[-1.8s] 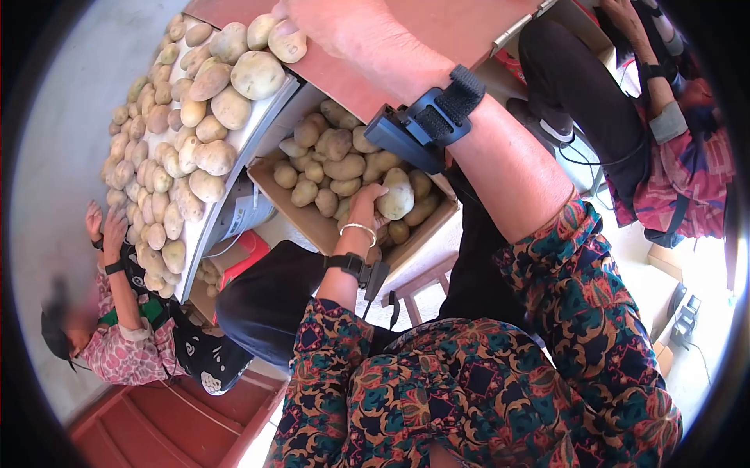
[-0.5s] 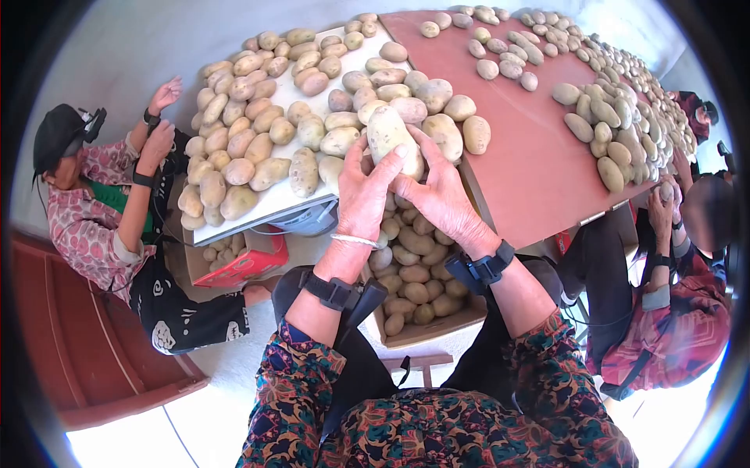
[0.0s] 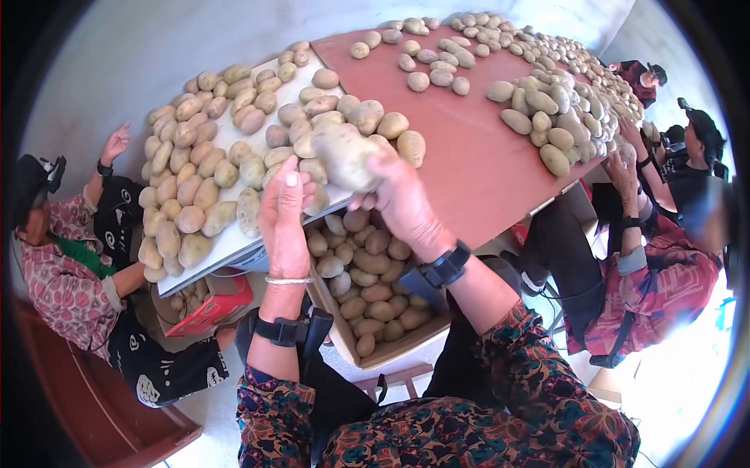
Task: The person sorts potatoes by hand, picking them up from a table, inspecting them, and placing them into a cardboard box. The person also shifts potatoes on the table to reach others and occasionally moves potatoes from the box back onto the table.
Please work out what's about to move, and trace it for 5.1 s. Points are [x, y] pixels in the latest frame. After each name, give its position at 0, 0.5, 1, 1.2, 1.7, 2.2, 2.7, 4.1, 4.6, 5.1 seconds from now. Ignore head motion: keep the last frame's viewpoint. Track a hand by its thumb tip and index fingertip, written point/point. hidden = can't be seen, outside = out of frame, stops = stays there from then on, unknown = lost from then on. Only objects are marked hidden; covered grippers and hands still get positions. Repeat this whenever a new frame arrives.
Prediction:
large pale potato: [346, 156] [456, 137] [443, 140] stops
small round potato: hidden hidden hidden hidden hidden hidden [354, 255] [414, 118] stops
left hand: [297, 176]/[293, 162] [287, 177]/[288, 167] [288, 178]/[290, 167] [289, 178]/[291, 167] [310, 182]/[313, 172] [337, 262]/[337, 256] [361, 266]/[355, 251] [426, 122]/[417, 109] [368, 257]/[375, 241] [381, 277]/[396, 246]
right hand: [373, 158]/[356, 153] [465, 129]/[456, 134] [455, 139]/[462, 141] [445, 143]/[455, 139] [466, 135]/[481, 126] [450, 150]/[451, 145] [461, 149]/[460, 142] [497, 144]/[492, 136] [503, 143]/[499, 137] [499, 147]/[494, 139]

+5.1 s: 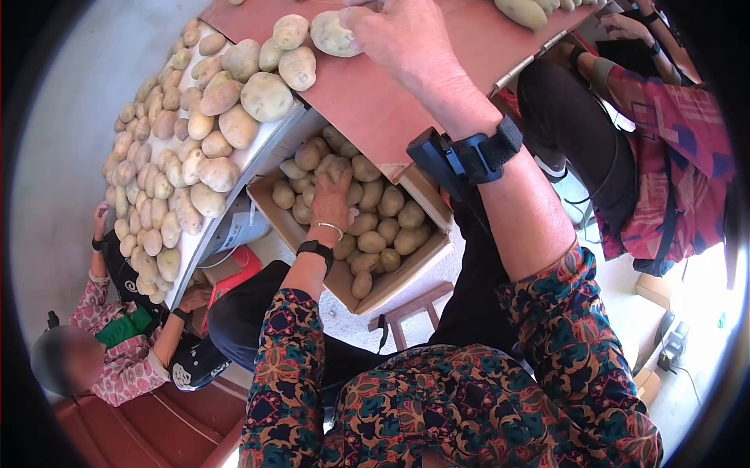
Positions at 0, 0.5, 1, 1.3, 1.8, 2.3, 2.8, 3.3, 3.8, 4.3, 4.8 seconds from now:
large oblong potato: hidden hidden hidden [330, 188] [325, 205] [312, 172] [287, 170] [278, 169] [269, 172] [246, 154] [268, 149]
pinkish oval potato: hidden hidden hidden hidden [309, 148] [340, 67] [318, 90] [323, 83] [325, 68] [334, 72] [334, 72]
left hand: [348, 208]/[351, 169] [345, 200]/[344, 168] [346, 195]/[338, 171] [335, 197]/[319, 174] [328, 224]/[309, 170] [291, 175]/[298, 138] [263, 170]/[272, 145] [251, 169]/[262, 145] [243, 173]/[251, 145] [222, 164]/[222, 131] [242, 155]/[270, 136]
right hand: [358, 7]/[357, 2] [353, 15]/[355, 18] [352, 16]/[353, 22] [356, 17]/[354, 20] [309, 127]/[328, 124] [347, 85]/[353, 61] [328, 108]/[326, 76] [328, 97]/[339, 68] [324, 85]/[336, 58] [245, 131]/[256, 153] [256, 116]/[266, 111]

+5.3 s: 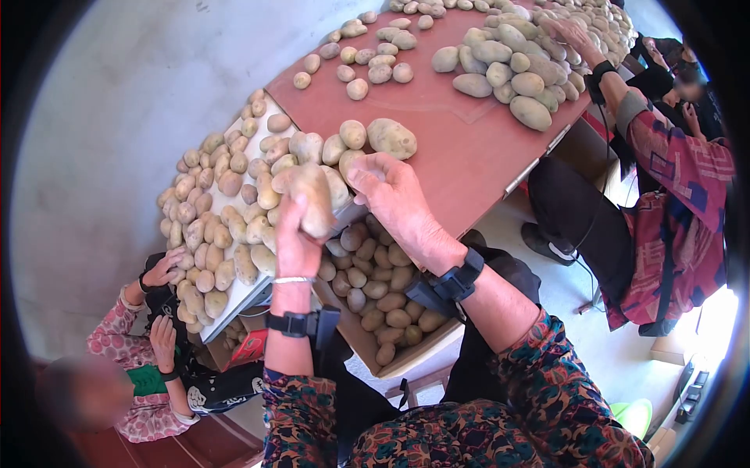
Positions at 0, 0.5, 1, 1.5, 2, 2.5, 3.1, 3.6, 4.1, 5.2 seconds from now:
large oblong potato: [311, 197] [299, 116] [315, 115] [329, 115] [329, 124] [318, 118] stops
left hand: [298, 194]/[310, 179] [312, 109]/[289, 111] [333, 112]/[310, 116] [326, 131]/[314, 129] [324, 123]/[327, 112] [313, 139]/[316, 118] [332, 287]/[330, 271] [301, 268]/[306, 251] [267, 262]/[274, 265] [269, 274]/[275, 263]
right hand: [352, 173]/[356, 169] [341, 208]/[344, 199] [337, 226]/[340, 217] [332, 235]/[335, 225] [337, 236]/[339, 227] [349, 209]/[352, 215] [363, 296]/[368, 292] [398, 328]/[396, 318] [383, 334]/[385, 332] [396, 339]/[386, 328]

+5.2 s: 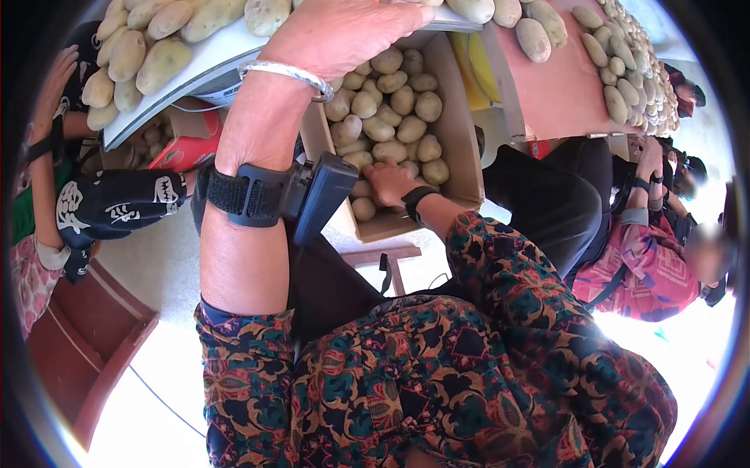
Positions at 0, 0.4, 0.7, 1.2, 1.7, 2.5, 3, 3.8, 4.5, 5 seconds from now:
long blemished potato: hidden hidden [380, 178] [381, 189] [392, 169] [460, 81] [456, 75] [455, 58] [492, 50] outside
medium oval potato: hidden hidden hidden hidden [426, 192] [545, 95] [540, 63] [544, 56] stops
left hand: [432, 7]/[418, 4] [436, 7]/[422, 7] outside/[420, 6] [436, 7]/[410, 22] [441, 99]/[440, 75] [477, 45]/[473, 65] [471, 35]/[466, 53] [450, 17]/[474, 45] [491, 23]/[498, 34] outside/[481, 9]
right hand: [379, 194]/[367, 176] [385, 195]/[382, 181] [394, 198]/[392, 176] [397, 201]/[391, 179] [410, 189]/[401, 163] [574, 100]/[558, 82] [538, 83]/[551, 59] [552, 78]/[556, 69] [500, 72]/[513, 44] [575, 4]/[592, 1]

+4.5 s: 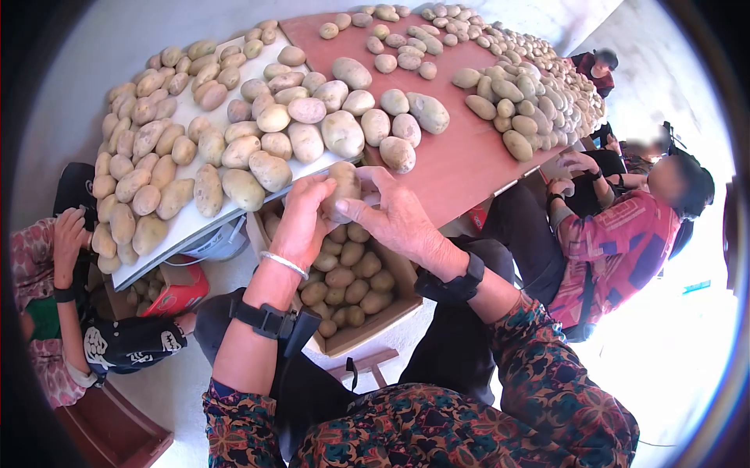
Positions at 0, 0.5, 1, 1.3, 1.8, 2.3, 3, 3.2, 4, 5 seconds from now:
long blemished potato: [341, 192] [409, 87] [379, 85] stops
left hand: [328, 176]/[345, 174] [299, 163]/[325, 166] [285, 159]/[312, 159] [269, 158]/[294, 154] [226, 156]/[256, 149] [184, 163]/[214, 146] [177, 169]/[207, 149] [175, 170]/[206, 149] [174, 170]/[205, 154] [191, 164]/[219, 145]
right hand: [344, 208]/[359, 175] [398, 103]/[421, 81] [380, 80]/[387, 75] [392, 76]/[395, 67] [368, 270]/[364, 255] [315, 270]/[303, 245] [308, 276]/[306, 270] [313, 280]/[310, 271] [326, 231]/[335, 229] [346, 188]/[358, 153]

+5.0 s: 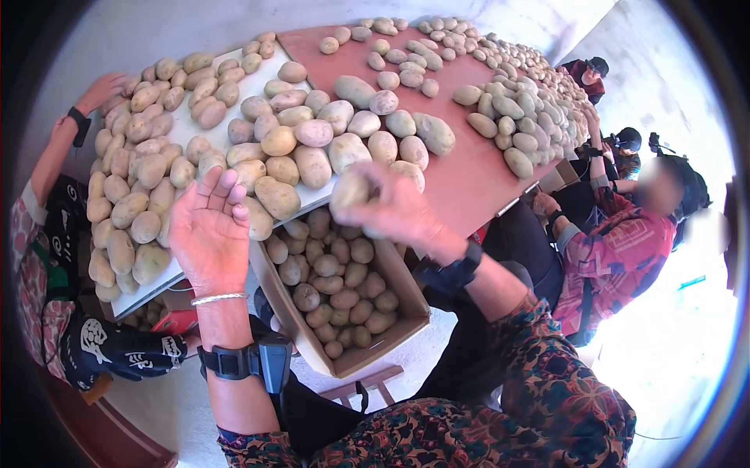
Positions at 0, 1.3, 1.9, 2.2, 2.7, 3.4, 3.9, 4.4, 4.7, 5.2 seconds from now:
yellowish oval potato: [352, 193] [410, 93] hidden hidden hidden hidden hidden [410, 104] hidden hidden
tan oval potato: hidden hidden hidden hidden hidden [293, 264] [342, 143] [406, 67] [390, 73] [357, 74]
left hand: [188, 188]/[216, 169] [188, 186]/[215, 170] [164, 196]/[189, 178] [156, 201]/[181, 178] [154, 201]/[181, 180] [155, 201]/[179, 178] [159, 202]/[182, 181] [165, 194]/[189, 175] unknown
right hand: [346, 213]/[358, 175] [406, 99]/[404, 90] [381, 124]/[376, 118] [329, 280]/[328, 264] [281, 266]/[278, 236] [298, 284]/[293, 245] [340, 170]/[344, 119] [397, 68]/[411, 52] [386, 76]/[395, 70] [358, 85]/[366, 69]

